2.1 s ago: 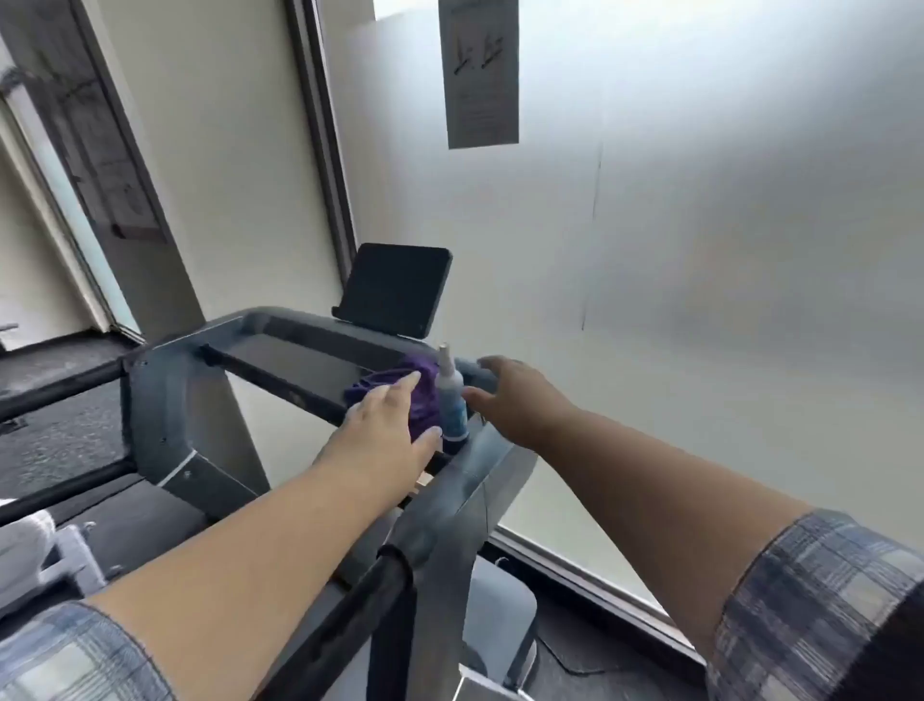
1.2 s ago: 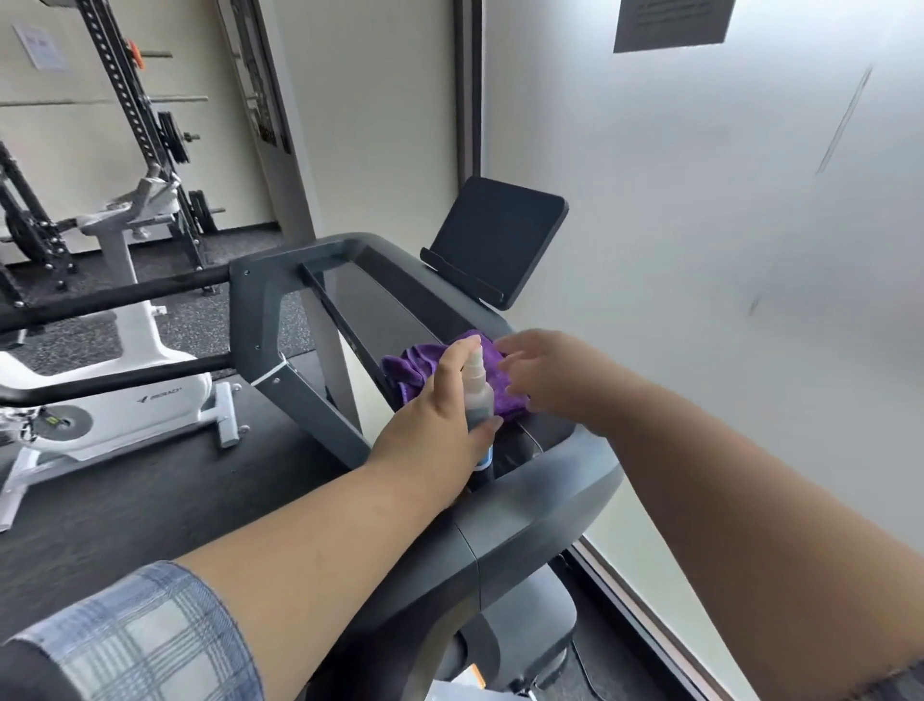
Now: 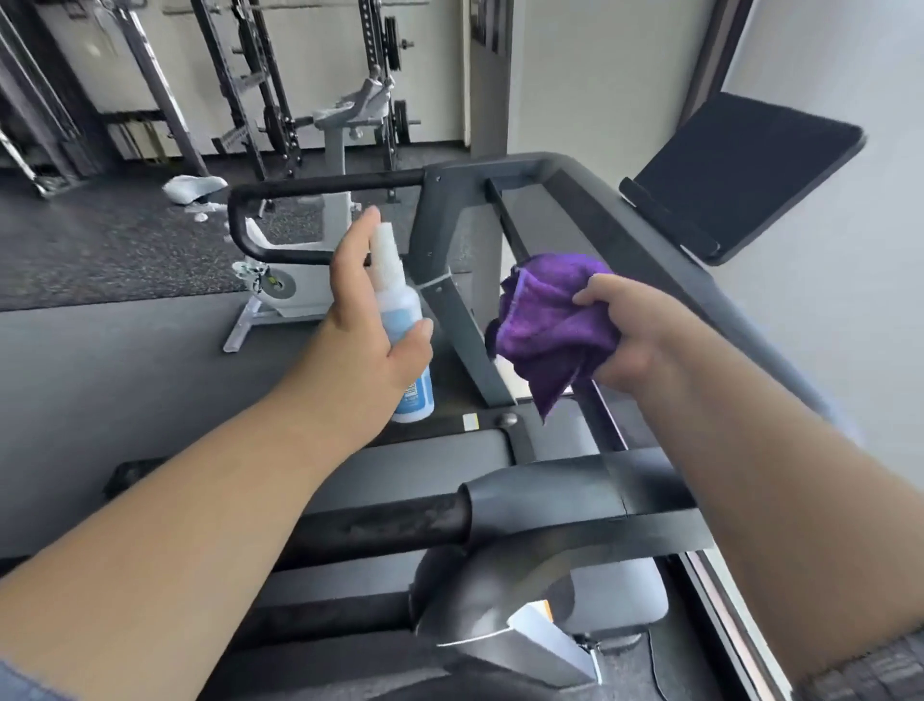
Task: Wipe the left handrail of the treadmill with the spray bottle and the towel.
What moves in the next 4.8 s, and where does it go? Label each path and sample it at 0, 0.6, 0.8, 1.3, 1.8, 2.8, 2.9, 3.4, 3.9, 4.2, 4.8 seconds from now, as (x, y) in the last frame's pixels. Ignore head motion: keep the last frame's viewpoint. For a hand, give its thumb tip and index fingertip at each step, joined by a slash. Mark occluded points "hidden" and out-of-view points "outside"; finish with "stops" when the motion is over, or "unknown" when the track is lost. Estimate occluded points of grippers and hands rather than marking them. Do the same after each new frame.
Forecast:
small white and blue spray bottle: (400, 330) (87, 533) outside outside outside outside outside outside outside outside outside
purple towel: (554, 325) (299, 407) (286, 450) (439, 512) (427, 509) (205, 546) (220, 547) (0, 568) outside outside outside
left hand: (419, 323)/(381, 217) (168, 502)/(93, 395) (22, 666)/outside outside (207, 680)/(113, 616) outside outside outside outside outside outside
right hand: (567, 311)/(557, 298) (315, 354)/(289, 357) (310, 408)/(291, 387) (360, 548)/(358, 472) (263, 572)/(347, 482) (146, 618)/(99, 516) (173, 606)/(153, 505) outside outside/(0, 524) outside outside

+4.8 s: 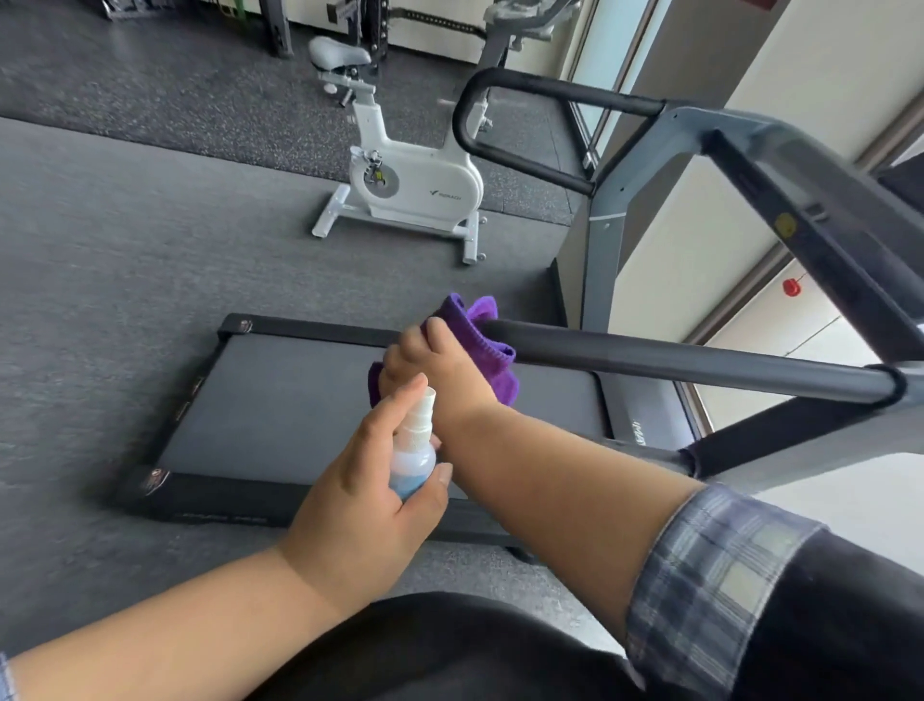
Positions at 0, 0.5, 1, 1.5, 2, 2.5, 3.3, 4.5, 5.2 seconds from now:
small white and blue spray bottle: (411, 468) (399, 467) (462, 475) (643, 493) (754, 544) (822, 563) (605, 512) (394, 525) (435, 526)
purple towel: (465, 351) (528, 344) (509, 339) (682, 366) (836, 390) (798, 379) (596, 354) (470, 353) (499, 345)
left hand: (452, 477)/(431, 389) (432, 468)/(419, 385) (488, 473)/(494, 389) (650, 498)/(690, 417) (753, 538)/(783, 461) (815, 561)/(845, 482) (602, 503)/(639, 436) (438, 535)/(421, 434) (476, 534)/(469, 448)
right hand: (409, 404)/(411, 390) (521, 378)/(536, 302) (457, 364)/(473, 292) (652, 394)/(673, 321) (779, 388)/(797, 338) (778, 411)/(789, 336) (551, 377)/(563, 298) (469, 382)/(452, 310) (474, 372)/(474, 292)

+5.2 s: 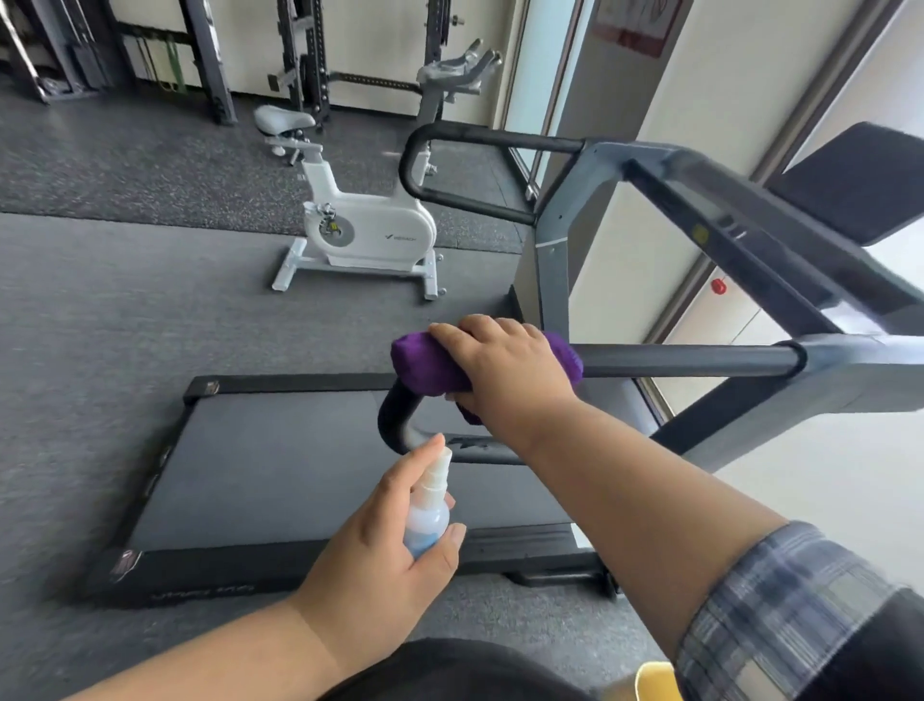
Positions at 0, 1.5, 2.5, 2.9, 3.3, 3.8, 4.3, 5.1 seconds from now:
small white and blue spray bottle: (426, 526) (713, 479) (538, 462) (414, 473) (374, 495) (381, 481) (510, 477) (670, 482)
purple towel: (465, 364) (649, 357) (520, 352) (466, 367) (433, 392) (423, 376) (516, 363) (716, 362)
left hand: (464, 532)/(447, 450) (705, 485)/(736, 417) (556, 470)/(551, 394) (448, 483)/(433, 399) (414, 506)/(396, 414) (417, 499)/(403, 408) (530, 499)/(546, 409) (664, 496)/(710, 422)
right hand: (446, 391)/(438, 320) (624, 389)/(622, 321) (483, 385)/(482, 316) (415, 385)/(407, 384) (388, 457)/(390, 430) (395, 397)/(414, 339) (505, 383)/(503, 324) (678, 384)/(686, 329)

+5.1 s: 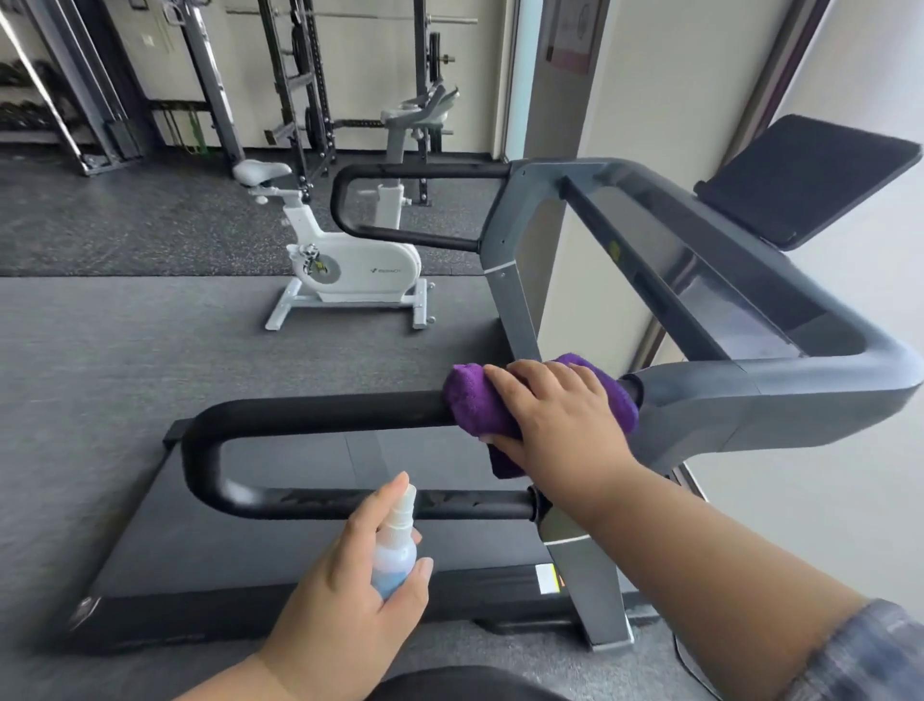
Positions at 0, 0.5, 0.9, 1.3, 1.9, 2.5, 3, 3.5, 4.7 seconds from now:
small white and blue spray bottle: (393, 562) (330, 560) (155, 578) (59, 584) (57, 488) (338, 444) (541, 411) (548, 406) (231, 478)
purple towel: (527, 405) (448, 409) (281, 414) (236, 438) (184, 553) (458, 542) (610, 536) (636, 522) (419, 470)
left hand: (424, 572)/(417, 492) (370, 570)/(347, 478) (206, 585)/(178, 491) (111, 587)/(100, 499) (124, 495)/(73, 410) (367, 453)/(373, 379) (550, 411)/(561, 352) (544, 400)/(559, 358) (262, 438)/(258, 394)
right hand: (482, 432)/(495, 369) (398, 436)/(417, 371) (238, 456)/(225, 383) (170, 520)/(177, 487) (197, 542)/(196, 496) (493, 512)/(484, 484) (657, 502)/(624, 477) (673, 492)/(636, 465) (407, 491)/(410, 431)

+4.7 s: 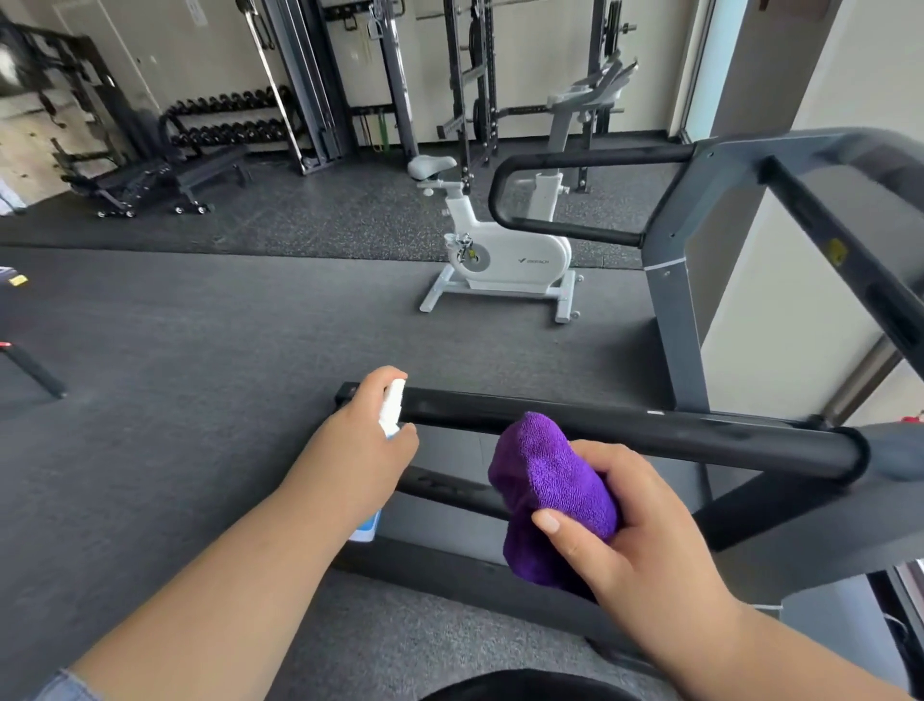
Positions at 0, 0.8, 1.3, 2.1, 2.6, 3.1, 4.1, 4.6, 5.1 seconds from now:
small white and blue spray bottle: (380, 457) (513, 505) (553, 539) (548, 562) (503, 563) (424, 548) (221, 490) (207, 476) (188, 495)
purple towel: (553, 499) (792, 388) (684, 424) (574, 401) (556, 410) (418, 399) (377, 403) (360, 397) (392, 424)
left hand: (408, 425)/(408, 385) (544, 496)/(538, 431) (592, 544)/(575, 469) (588, 566)/(568, 484) (542, 557)/(524, 481) (469, 540)/(441, 465) (256, 487)/(240, 424) (244, 476)/(218, 416) (225, 495)/(208, 435)
right hand: (538, 519)/(548, 453) (803, 384)/(809, 333) (613, 407)/(635, 388) (566, 351)/(576, 395) (527, 452)/(526, 366) (404, 439)/(380, 373) (364, 385)/(358, 369) (337, 414)/(347, 388) (339, 471)/(340, 452)

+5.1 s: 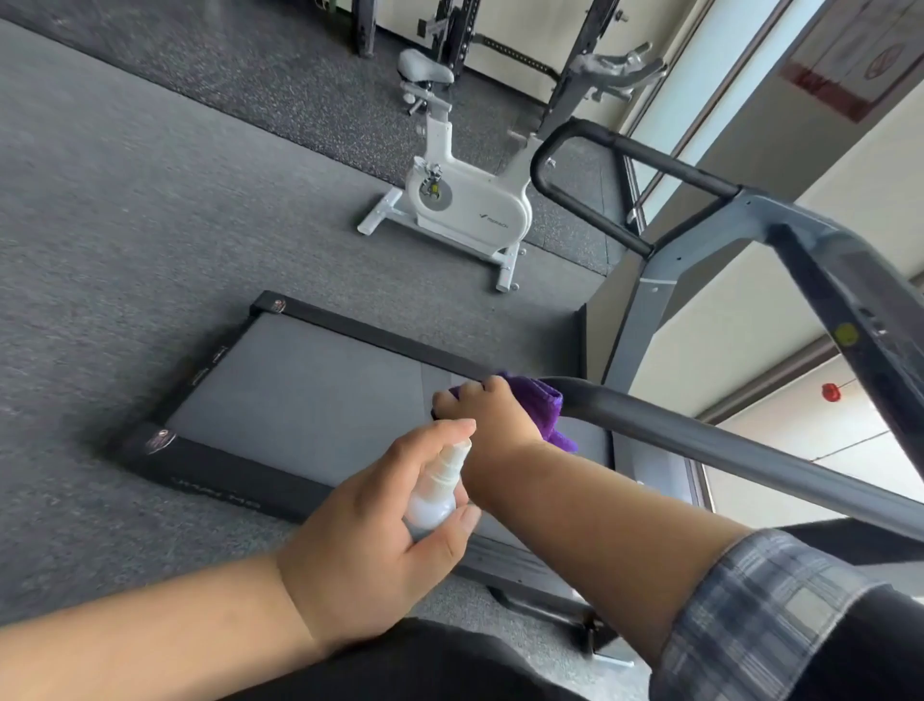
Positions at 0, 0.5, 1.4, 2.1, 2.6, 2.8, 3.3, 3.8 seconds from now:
small white and blue spray bottle: (430, 504) (415, 492) (560, 542) (784, 608) (840, 639) (910, 670) (882, 657) (873, 648)
purple towel: (524, 408) (539, 408) (638, 413) (807, 471) (836, 478) (805, 468) (893, 504) (877, 500)
left hand: (474, 508)/(479, 426) (459, 494)/(458, 410) (591, 558)/(616, 479) (796, 624)/(837, 548) (825, 650)/(923, 609) (908, 689)/outside (856, 664)/outside (859, 660)/outside
right hand: (448, 448)/(439, 423) (456, 445)/(450, 425) (607, 400)/(610, 378) (799, 464)/(786, 430) (813, 476)/(803, 447) (775, 497)/(792, 434) (854, 478)/(836, 451) (884, 471)/(861, 469)

